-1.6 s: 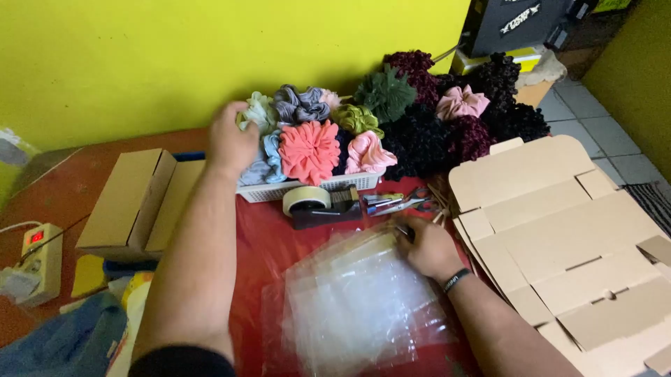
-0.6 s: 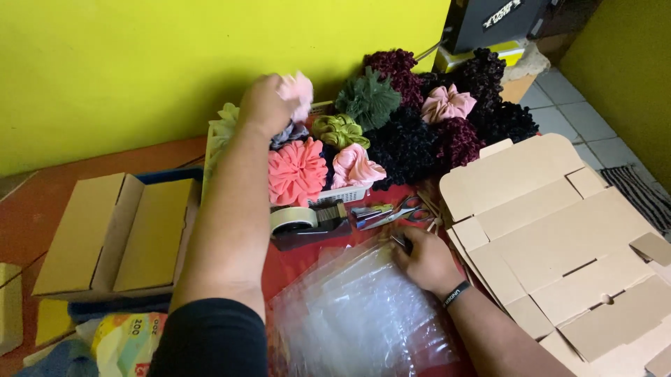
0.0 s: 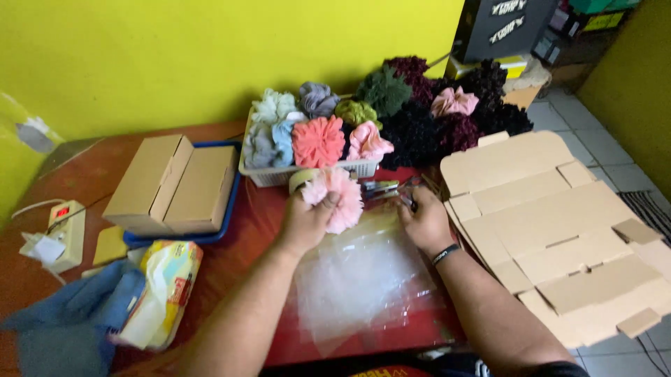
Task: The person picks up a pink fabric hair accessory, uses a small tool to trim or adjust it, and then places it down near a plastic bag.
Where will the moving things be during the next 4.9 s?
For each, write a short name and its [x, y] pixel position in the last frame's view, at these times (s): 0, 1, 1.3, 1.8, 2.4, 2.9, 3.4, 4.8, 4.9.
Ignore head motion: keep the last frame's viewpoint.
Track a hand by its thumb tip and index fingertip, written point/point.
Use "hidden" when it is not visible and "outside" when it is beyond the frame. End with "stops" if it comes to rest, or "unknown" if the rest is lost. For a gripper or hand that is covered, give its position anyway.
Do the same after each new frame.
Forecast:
light pink frilly fabric scrunchie: [335, 199] [344, 229] [345, 234] [347, 240] [352, 249] [350, 239] [364, 233] [358, 238] [359, 238]
small black thread snips: [407, 200] [385, 226] [383, 229] [384, 236] [386, 236] [385, 228] [395, 219] stops
left hand: [341, 189]/[339, 199] [340, 223]/[335, 224] [344, 226]/[339, 226] [351, 238]/[339, 236] [359, 253]/[354, 234] [344, 235]/[343, 233] [356, 249]/[339, 214] [339, 228]/[340, 230] [335, 228]/[337, 234]
right hand: [398, 205]/[407, 202] [366, 230]/[363, 216] [362, 231]/[364, 221] [361, 233]/[366, 235] [366, 234]/[366, 241] [367, 242]/[368, 234] [371, 226]/[366, 218] stops

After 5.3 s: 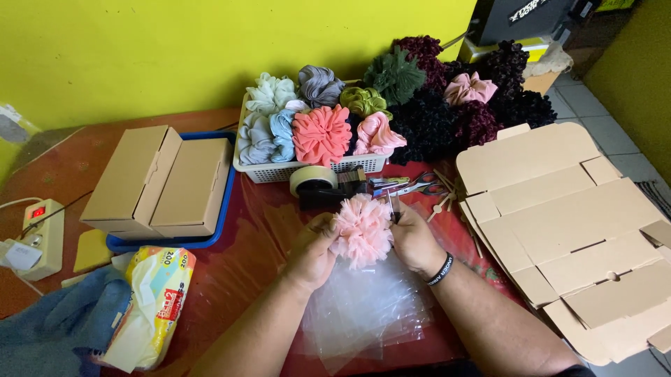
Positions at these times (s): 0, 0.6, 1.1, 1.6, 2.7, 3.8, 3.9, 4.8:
small black thread snips: [393, 212] [401, 202] [394, 225] [389, 228] [383, 223] stops
left hand: [337, 220]/[339, 228] [334, 210]/[336, 216] [342, 223]/[338, 224] [351, 229]/[341, 234] [339, 219]/[339, 223] stops
right hand: [369, 220]/[365, 208] [385, 205]/[379, 203] [363, 237]/[369, 221] [363, 232]/[367, 224] [370, 225]/[365, 208] [368, 223]/[364, 214] stops

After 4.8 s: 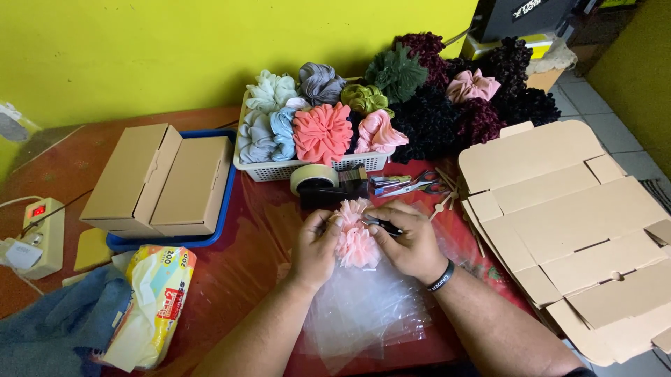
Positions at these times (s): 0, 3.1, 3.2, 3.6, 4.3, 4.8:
light pink frilly fabric scrunchie: [354, 234] [348, 216] [349, 215] [346, 211] [341, 213] [345, 223]
small black thread snips: [383, 225] [367, 266] [367, 266] [367, 266] [387, 226] [401, 200]
left hand: [339, 217]/[341, 221] [331, 213]/[331, 212] [329, 211]/[330, 209] [321, 205]/[328, 195] [317, 201]/[325, 203] [320, 206]/[327, 205]

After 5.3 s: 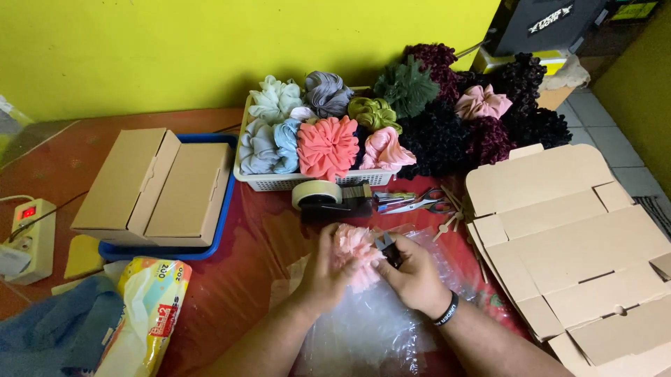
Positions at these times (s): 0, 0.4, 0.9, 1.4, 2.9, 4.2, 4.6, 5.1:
light pink frilly fabric scrunchie: [358, 257] [358, 267] [353, 273] [350, 277] [354, 281] [357, 278] [360, 265] [370, 267]
small black thread snips: [389, 249] [399, 232] [388, 244] [389, 252] [388, 251] [397, 251] [404, 251] [406, 246]
left hand: [357, 256]/[350, 234] [352, 255]/[352, 243] [345, 259]/[359, 251] [349, 269]/[359, 257] [355, 273]/[360, 263] [352, 265]/[360, 262] [358, 271]/[353, 243] [361, 269]/[363, 236]
right hand: [371, 261]/[371, 245] [411, 234]/[389, 236] [390, 248]/[376, 232] [385, 255]/[372, 238] [389, 254]/[374, 239] [389, 260]/[380, 247] [386, 260]/[381, 243] [386, 248]/[382, 244]

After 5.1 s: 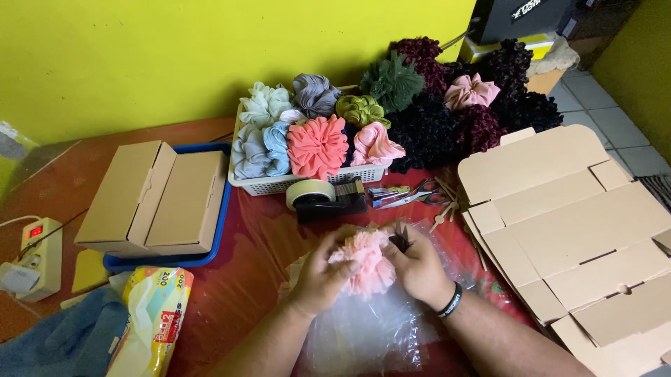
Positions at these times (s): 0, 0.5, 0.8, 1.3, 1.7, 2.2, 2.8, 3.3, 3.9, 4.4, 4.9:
light pink frilly fabric scrunchie: [365, 262] [358, 261] [359, 261] [352, 252] [348, 249] [355, 263] [354, 261] [355, 262] [355, 260] [353, 248] [351, 249]
left hand: [355, 264]/[356, 232] [358, 262]/[347, 235] [355, 258]/[346, 237] [357, 259]/[342, 242] [343, 261]/[340, 247] [347, 255]/[344, 242] [350, 260]/[347, 241] [350, 260]/[349, 242] [351, 261]/[349, 241] [343, 261]/[344, 244] [344, 262]/[345, 249]
right hand: [381, 243]/[376, 239] [369, 254]/[372, 242] [375, 247]/[375, 241] [397, 238]/[385, 208] [384, 248]/[384, 227] [385, 249]/[383, 230] [382, 248]/[380, 233] [381, 248]/[380, 235] [389, 239]/[389, 226] [391, 240]/[391, 227] [382, 253]/[381, 233]

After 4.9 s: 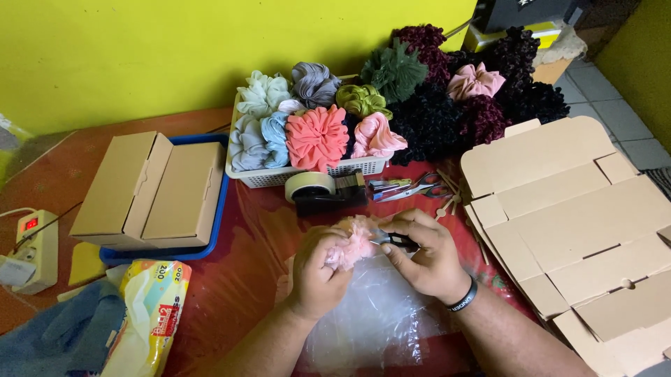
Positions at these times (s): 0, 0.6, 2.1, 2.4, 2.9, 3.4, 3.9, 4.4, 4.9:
light pink frilly fabric scrunchie: [351, 243] [352, 246] [357, 251] [359, 252] [358, 252] [361, 254] stops
left hand: [344, 256]/[345, 243] [350, 261]/[359, 250] [350, 264]/[362, 256] stops
right hand: [383, 247]/[382, 227] [384, 243]/[381, 228] [386, 240]/[383, 232] [386, 240]/[383, 229] [377, 249]/[377, 234] [382, 243]/[380, 237] [380, 248]/[376, 237] [377, 250]/[376, 239] [393, 237]/[388, 229]

